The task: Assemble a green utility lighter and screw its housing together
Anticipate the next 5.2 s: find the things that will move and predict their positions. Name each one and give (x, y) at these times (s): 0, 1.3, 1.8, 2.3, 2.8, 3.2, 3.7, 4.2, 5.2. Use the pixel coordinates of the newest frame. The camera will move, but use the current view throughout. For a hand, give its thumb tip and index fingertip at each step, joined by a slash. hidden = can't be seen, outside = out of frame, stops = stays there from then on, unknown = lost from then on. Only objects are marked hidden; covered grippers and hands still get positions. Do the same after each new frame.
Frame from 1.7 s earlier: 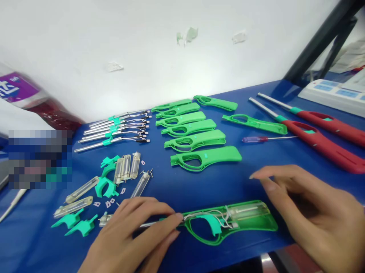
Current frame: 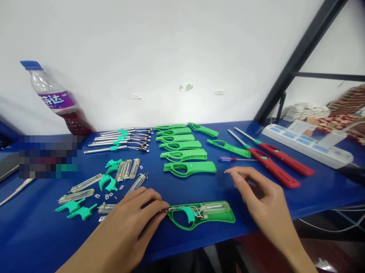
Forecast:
green lighter body with metal nozzle: (187, 215) (180, 218) (187, 216) (188, 216) (186, 216) (180, 216) (180, 216) (184, 217) (187, 218)
green housing cover half: (229, 147) (221, 183) (226, 178) (218, 172) (217, 171) (220, 173) (205, 213) (202, 211) (198, 215)
left hand: (163, 211)/(173, 209) (152, 208)/(167, 183) (172, 213)/(182, 210) (172, 218)/(184, 219) (176, 218)/(184, 220) (164, 201)/(175, 184) (159, 201)/(173, 199) (168, 213)/(173, 198) (162, 210)/(167, 220)
right hand: (235, 174)/(230, 174) (232, 185)/(202, 164) (208, 186)/(209, 163) (203, 176)/(206, 160) (201, 178)/(202, 159) (205, 180)/(203, 159) (192, 235)/(190, 197) (193, 234)/(191, 201) (185, 238)/(185, 208)

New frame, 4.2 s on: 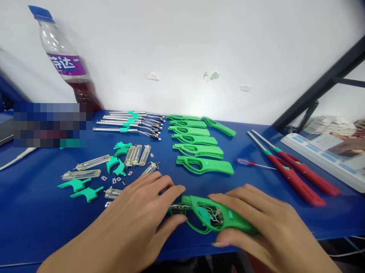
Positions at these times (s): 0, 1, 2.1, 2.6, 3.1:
green housing cover half: (220, 214) (212, 216) (214, 216) stops
left hand: (182, 209)/(187, 193) (175, 205)/(178, 215) (178, 207)/(174, 219) (168, 205)/(189, 211) (164, 208)/(188, 214)
right hand: (214, 240)/(209, 201) (199, 240)/(198, 206) (211, 201)/(211, 200) (211, 201)/(214, 208) (211, 200)/(226, 216)

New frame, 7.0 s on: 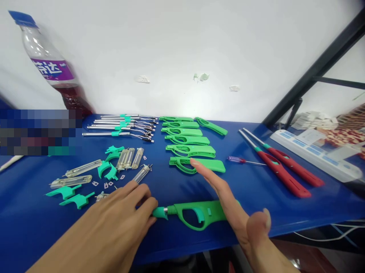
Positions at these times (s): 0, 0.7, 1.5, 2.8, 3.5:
green lighter body with metal nozzle: (198, 215) (200, 215) (201, 213) (189, 199) (197, 210)
green housing cover half: (208, 212) (210, 212) (211, 211) (201, 197) (210, 209)
left hand: (138, 214)/(157, 214) (148, 212)/(168, 206) (172, 207)/(176, 205) (156, 194)/(162, 196) (154, 203)/(168, 194)
right hand: (240, 210)/(192, 166) (249, 207)/(188, 168) (271, 177)/(205, 159) (222, 208)/(207, 179) (198, 225)/(196, 199)

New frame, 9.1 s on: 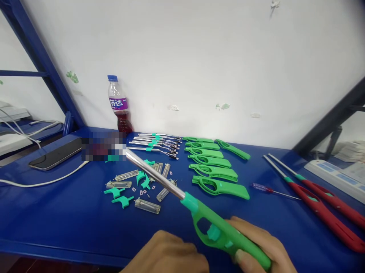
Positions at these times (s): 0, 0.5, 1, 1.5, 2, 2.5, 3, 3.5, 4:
green lighter body with metal nozzle: hidden (201, 232) (201, 231) (187, 226) (187, 226) (188, 225) (201, 231) (209, 235) (210, 236)
green housing cover half: hidden (219, 245) (214, 241) (196, 237) (197, 237) (200, 237) (210, 241) (215, 243) (215, 243)
small screwdriver with purple and red handle: (270, 191) (270, 191) (270, 191) (270, 191) (270, 191) (271, 190) (284, 195) (286, 244) (286, 237)
tiny metal screw: (148, 196) (148, 196) (148, 196) (154, 195) (159, 194) (166, 193) (212, 219) (218, 224) (221, 226)

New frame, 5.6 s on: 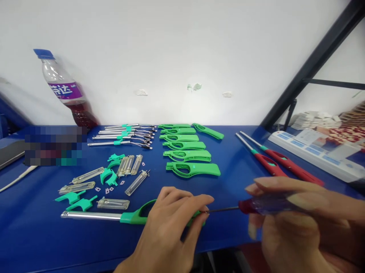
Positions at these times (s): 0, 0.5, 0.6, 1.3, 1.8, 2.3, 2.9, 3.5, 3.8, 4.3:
green lighter body with metal nozzle: (145, 214) (147, 214) (147, 214) (142, 220) (140, 221) stops
small screwdriver with purple and red handle: hidden (230, 196) (229, 195) (213, 192) (208, 193) (210, 199) (208, 198) (203, 195) (209, 191) (207, 193)
left hand: (199, 209)/(213, 199) (198, 207)/(210, 206) (198, 211)/(209, 205) (185, 229)/(198, 206) (185, 225)/(196, 206) stops

